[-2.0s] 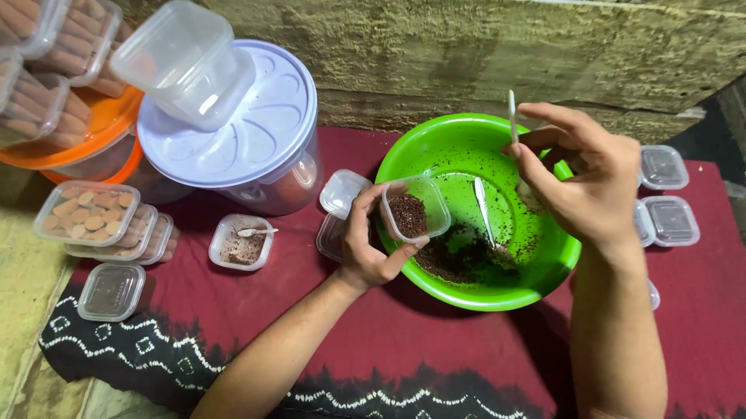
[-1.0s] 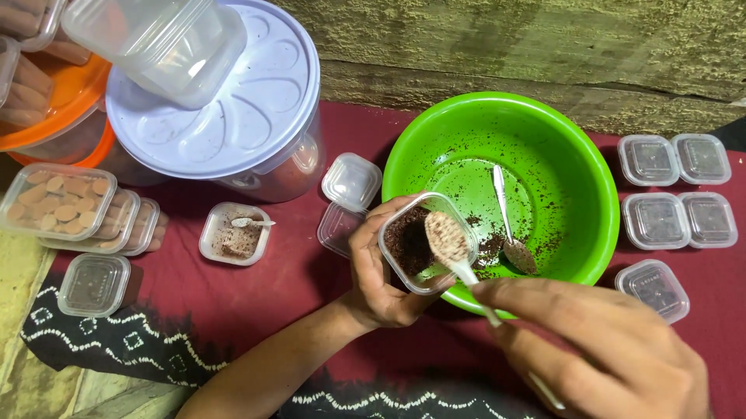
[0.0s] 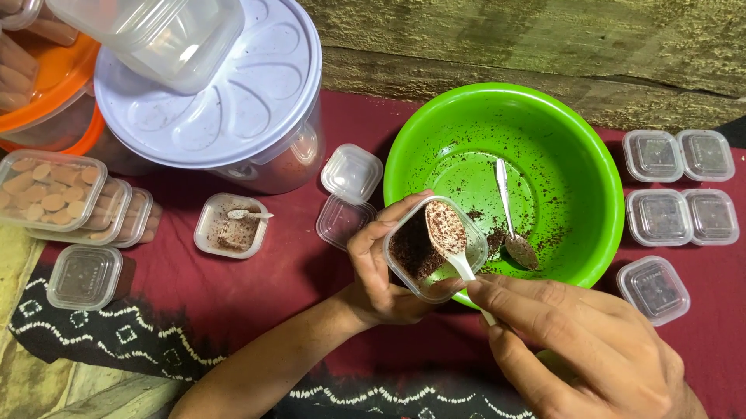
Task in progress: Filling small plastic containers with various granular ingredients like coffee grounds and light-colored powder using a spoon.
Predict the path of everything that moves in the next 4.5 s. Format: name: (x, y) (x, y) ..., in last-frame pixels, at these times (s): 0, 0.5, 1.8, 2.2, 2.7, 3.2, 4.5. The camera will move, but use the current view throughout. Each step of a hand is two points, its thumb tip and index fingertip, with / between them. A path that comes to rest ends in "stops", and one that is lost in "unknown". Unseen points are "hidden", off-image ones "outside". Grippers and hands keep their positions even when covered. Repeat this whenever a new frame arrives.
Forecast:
small clear plastic container with brown grounds: (434, 248) (433, 247) (434, 253) (433, 254) (431, 253) (429, 252) (435, 278)
left hand: (456, 284)/(395, 227) (446, 283)/(394, 226) (452, 287)/(395, 229) (453, 289)/(395, 228) (452, 290)/(393, 228) (446, 288)/(389, 228) (419, 321)/(429, 224)
right hand: (488, 335)/(501, 331) (483, 328)/(499, 325) (477, 326)/(494, 323) (489, 324)/(511, 325) (490, 332)/(517, 331) (479, 328)/(494, 321) (540, 285)/(537, 306)

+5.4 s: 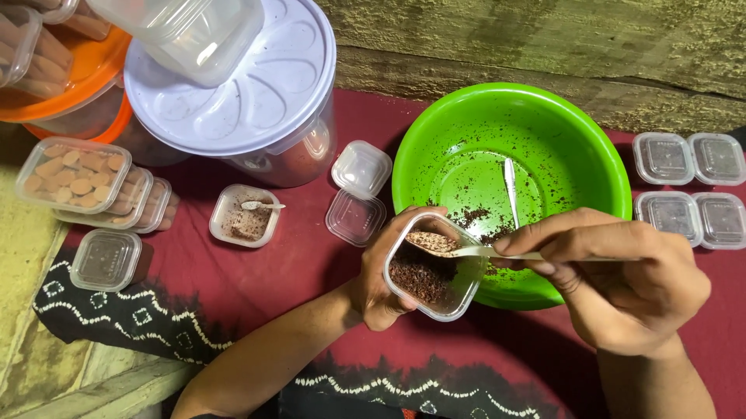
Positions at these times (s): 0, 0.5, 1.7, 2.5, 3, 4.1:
small clear plastic container with brown grounds: (435, 267) (431, 264) (430, 262) (423, 260) (424, 256) (344, 353)
white plastic spoon: (480, 251) (461, 270) (465, 266) (454, 276) (465, 275) (376, 337)
left hand: (410, 301)/(438, 210) (405, 297)/(439, 209) (380, 275)/(458, 220) (374, 264)/(456, 226) (371, 268)/(457, 219) (352, 372)/(321, 331)
right hand: (530, 268)/(546, 259) (519, 275)/(522, 277) (531, 282)/(527, 284) (528, 290)/(515, 289) (525, 287)/(529, 287) (396, 325)/(395, 319)

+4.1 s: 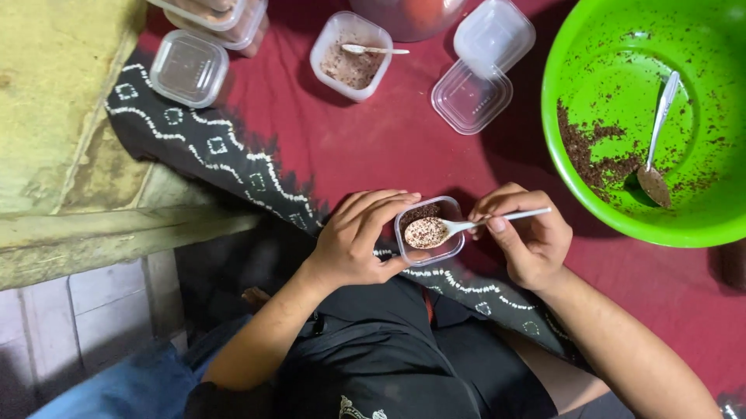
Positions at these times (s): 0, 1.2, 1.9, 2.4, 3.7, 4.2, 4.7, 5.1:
left hand: (430, 251)/(413, 201) (436, 245)/(415, 197) (438, 245)/(416, 193) (437, 248)/(416, 193) (436, 262)/(423, 185) (430, 252)/(417, 186) (427, 243)/(415, 183) (426, 235)/(414, 179)
right hand: (494, 217)/(494, 211) (493, 234)/(487, 240) (492, 234)/(484, 240) (499, 231)/(491, 238) (483, 218)/(479, 219) stops

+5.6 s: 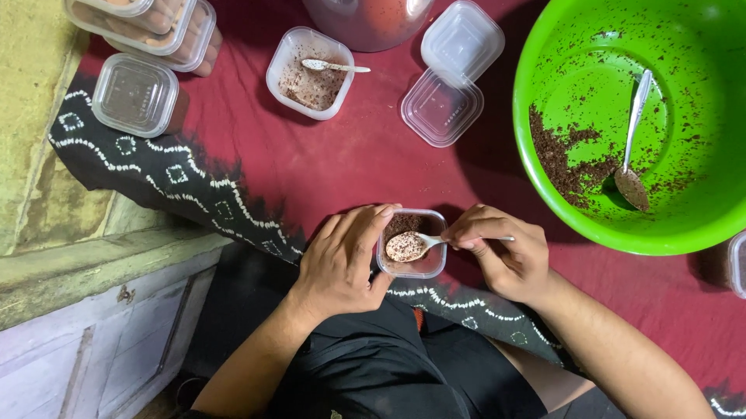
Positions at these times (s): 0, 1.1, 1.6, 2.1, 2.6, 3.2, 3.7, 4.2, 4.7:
left hand: (396, 258)/(394, 206) (407, 260)/(382, 208) (401, 267)/(393, 208) (396, 272)/(395, 211) (393, 276)/(397, 212) (395, 274)/(397, 211) (394, 272)/(393, 209) (394, 266)/(386, 198) (378, 261)/(384, 199)
right hand: (463, 235)/(455, 241) (473, 237)/(466, 244) (465, 238)/(459, 245) (468, 238)/(461, 243) (462, 250)/(459, 251) (460, 246)/(458, 244) (458, 245)/(457, 242) (457, 244)/(449, 238) (476, 240)/(474, 235)

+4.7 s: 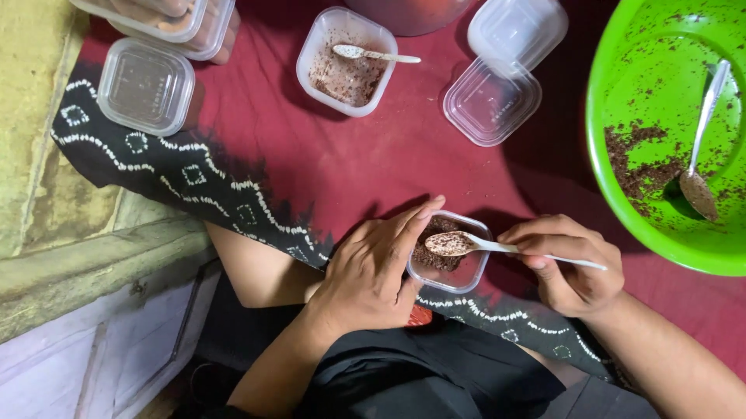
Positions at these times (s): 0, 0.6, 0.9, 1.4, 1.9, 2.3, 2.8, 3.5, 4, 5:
left hand: (412, 273)/(427, 211) (456, 275)/(428, 205) (462, 267)/(422, 211) (459, 270)/(426, 212) (446, 269)/(430, 210) (449, 269)/(431, 211) (442, 271)/(426, 215) (449, 272)/(422, 212) (462, 278)/(425, 211) (475, 274)/(426, 216)
right hand: (529, 257)/(524, 251) (536, 247)/(534, 240) (529, 252)/(527, 249) (534, 253)/(525, 252) (529, 259)/(522, 258) (528, 263)/(520, 262) (518, 258)/(512, 249) (515, 258)/(514, 247) (515, 252)/(511, 249) (510, 267)/(501, 261)

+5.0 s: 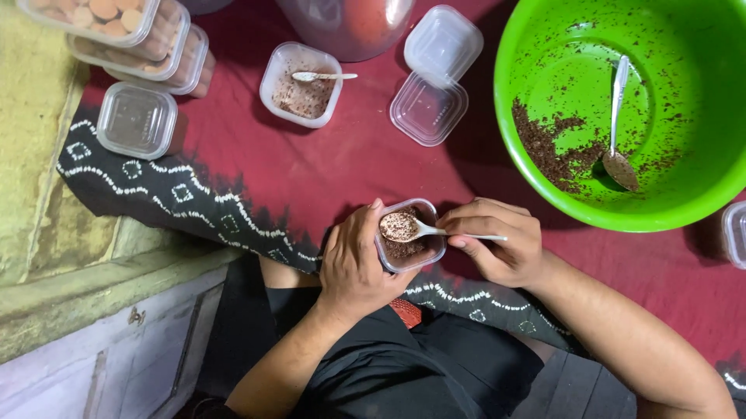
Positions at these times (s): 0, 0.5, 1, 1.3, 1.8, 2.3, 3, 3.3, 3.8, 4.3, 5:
white plastic spoon: (434, 230) (432, 229) (434, 228) (435, 229) (440, 223) (443, 222) (442, 228) (437, 236) (436, 235) (442, 232) (436, 245)
left hand: (430, 253)/(376, 201) (421, 248)/(377, 204) (422, 248)/(370, 202) (420, 246)/(372, 200) (423, 249)/(374, 199) (407, 259)/(382, 202) (399, 269)/(384, 203) (404, 269)/(383, 204) (423, 255)/(378, 203) (426, 260)/(375, 203) (410, 272)/(388, 208)
right hand: (448, 237)/(442, 233) (451, 241)/(442, 237) (451, 234)/(442, 233) (453, 232)/(445, 231) (458, 223)/(450, 223) (464, 218)/(454, 222) (460, 226)/(451, 227) (453, 232)/(444, 233) (453, 233)/(446, 235) (462, 232)/(451, 235) (452, 244)/(445, 247)

